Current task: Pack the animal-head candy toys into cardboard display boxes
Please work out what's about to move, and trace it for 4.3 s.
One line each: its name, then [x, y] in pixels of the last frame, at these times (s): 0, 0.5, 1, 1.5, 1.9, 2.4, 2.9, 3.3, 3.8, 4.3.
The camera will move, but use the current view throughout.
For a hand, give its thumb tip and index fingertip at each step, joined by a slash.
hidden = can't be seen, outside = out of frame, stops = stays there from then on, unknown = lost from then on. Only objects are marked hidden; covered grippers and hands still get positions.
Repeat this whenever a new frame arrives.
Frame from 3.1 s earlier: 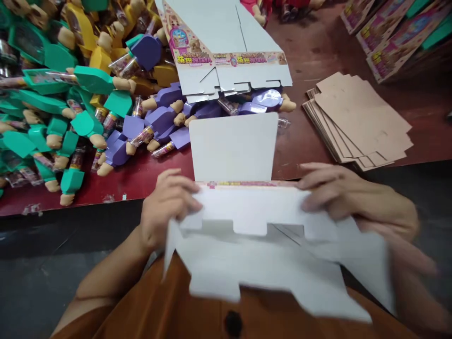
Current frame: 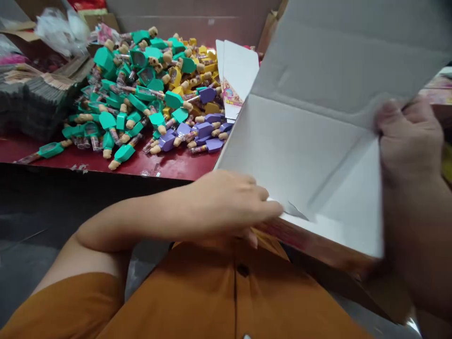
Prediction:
white printed cardboard display box: [318, 151] [255, 141] [260, 110] [255, 104] [253, 116] [251, 115] [246, 97] [247, 106] [242, 103] [261, 93]
left hand: [265, 251]/[270, 228] [216, 115]/[216, 120] [232, 90]/[223, 88] [237, 112]/[229, 97] [244, 193]/[249, 179] [248, 192]/[245, 172] [248, 168]/[251, 168] [260, 145]/[245, 123] [262, 124]/[249, 112] [270, 171]/[268, 174]
right hand: [370, 112]/[356, 100] [310, 131]/[291, 137] [309, 106]/[306, 106] [293, 110]/[303, 100] [277, 154]/[279, 141] [278, 165]/[290, 152] [283, 166]/[282, 161] [265, 124]/[272, 111] [267, 112]/[281, 94] unknown

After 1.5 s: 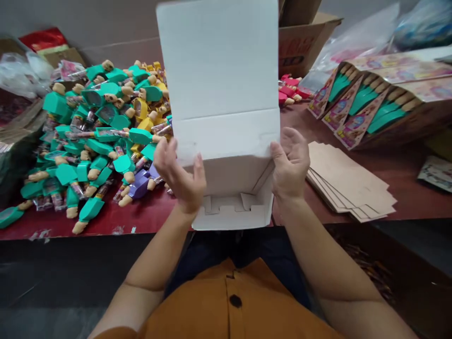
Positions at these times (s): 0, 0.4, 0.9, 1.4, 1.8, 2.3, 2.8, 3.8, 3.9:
white printed cardboard display box: [227, 137] [230, 145] [227, 146] [212, 136] [214, 149] [207, 148] [228, 132] [266, 143] [272, 140]
left hand: [203, 161]/[188, 145] [237, 237]/[240, 217] [240, 239]/[234, 211] [231, 226]/[235, 224] [234, 220]/[212, 183] [227, 203]/[209, 180] [259, 229]/[257, 230] [244, 217]/[238, 205] [245, 219]/[239, 207]
right hand: [273, 145]/[284, 129] [264, 207]/[261, 200] [269, 211]/[280, 197] [275, 215]/[273, 203] [236, 188]/[246, 154] [234, 178]/[249, 145] unknown

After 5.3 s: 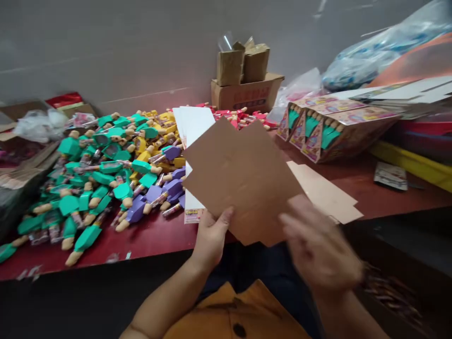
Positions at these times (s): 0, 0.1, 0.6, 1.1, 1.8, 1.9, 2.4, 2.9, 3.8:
brown cardboard insert: [244, 181] [239, 187] [238, 190] [311, 188] [243, 174] [246, 163] [227, 206] [236, 240] [225, 229]
left hand: [234, 205]/[230, 193] [227, 208]/[218, 195] [233, 214]/[222, 201] [221, 224]/[201, 206] [203, 204]/[180, 193] [204, 200]/[184, 188] [200, 220]/[203, 210] [208, 250]/[206, 244] [212, 216]/[206, 220]
right hand: [276, 226]/[274, 212] [284, 203]/[297, 177] [231, 221]/[247, 196] [287, 217]/[284, 189] [290, 173]/[307, 143] [297, 176]/[293, 145] [259, 191]/[253, 182] [271, 223]/[267, 209] [228, 212]/[236, 214]

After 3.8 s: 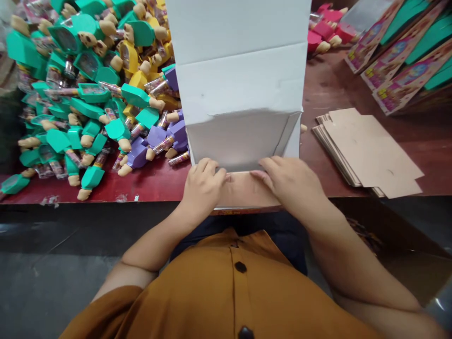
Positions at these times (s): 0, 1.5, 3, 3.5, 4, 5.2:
white printed cardboard display box: [244, 108] [244, 108] [244, 108] [244, 108] [241, 107] [277, 114]
green animal-head candy toy: [118, 131] [118, 131] [121, 142] [208, 266] [334, 179] [239, 165]
left hand: [230, 175]/[221, 179] [242, 186]/[237, 177] [118, 143]/[128, 137] [206, 292]/[221, 253] [248, 206]/[238, 179] [247, 201]/[253, 189]
right hand: [252, 171]/[261, 174] [255, 183]/[255, 178] [254, 183]/[252, 178] [224, 242]/[207, 230] [339, 186]/[376, 150] [238, 174]/[237, 160]

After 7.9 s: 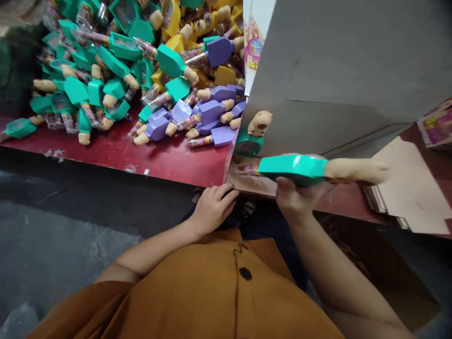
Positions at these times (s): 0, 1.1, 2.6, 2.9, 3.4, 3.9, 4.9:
white printed cardboard display box: [328, 108] [328, 108] [328, 108] [328, 108] [328, 108] [316, 113] [326, 101]
green animal-head candy toy: [293, 169] [240, 158] stops
green animal-head candy toy: [171, 61] [171, 61] hidden [287, 194] [330, 190] [271, 176] [245, 174]
left hand: [234, 199]/[236, 192] [156, 154]/[159, 143] [222, 185]/[215, 180] [240, 212]/[246, 209] [222, 184]/[219, 182] stops
right hand: [275, 177]/[279, 164] [258, 183]/[286, 160] unknown

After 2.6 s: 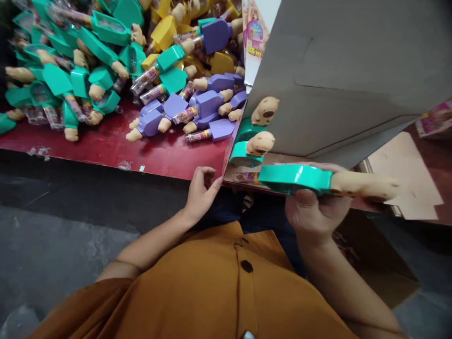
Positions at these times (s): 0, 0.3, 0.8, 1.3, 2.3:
white printed cardboard display box: [332, 104] [332, 104] [332, 104] [321, 102] [331, 89]
green animal-head candy toy: hidden [286, 187] [329, 182] [270, 169] [244, 168]
left hand: [222, 180]/[215, 175] [243, 207]/[247, 204] [222, 179]/[218, 177] stops

